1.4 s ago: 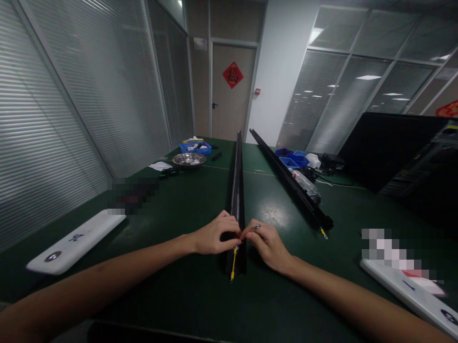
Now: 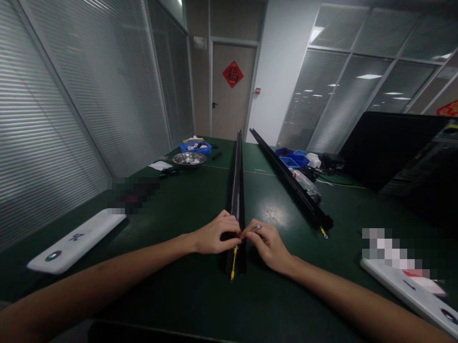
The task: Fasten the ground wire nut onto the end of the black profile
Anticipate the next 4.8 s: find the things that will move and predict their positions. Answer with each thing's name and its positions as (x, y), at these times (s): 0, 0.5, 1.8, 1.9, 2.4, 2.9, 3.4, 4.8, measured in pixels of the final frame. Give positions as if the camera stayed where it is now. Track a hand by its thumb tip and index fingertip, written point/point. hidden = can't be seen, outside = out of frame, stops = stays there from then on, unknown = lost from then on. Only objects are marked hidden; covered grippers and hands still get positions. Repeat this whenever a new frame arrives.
right hand: (247, 232)/(241, 241) (248, 233)/(241, 241) (247, 234)/(242, 241) (247, 234)/(242, 241) (247, 232)/(240, 237) (256, 231)/(248, 216) (256, 234)/(246, 225) (244, 238)/(238, 239)

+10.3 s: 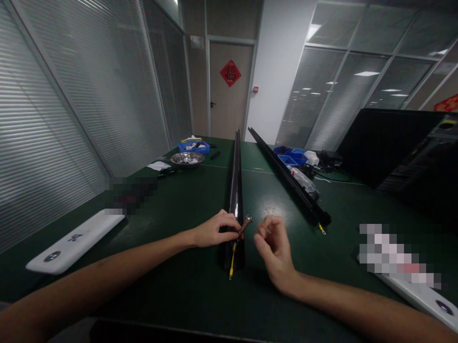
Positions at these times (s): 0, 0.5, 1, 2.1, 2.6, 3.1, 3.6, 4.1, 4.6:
right hand: (260, 236)/(264, 234) (244, 229)/(244, 236) (246, 231)/(244, 236) (246, 232)/(242, 240) stops

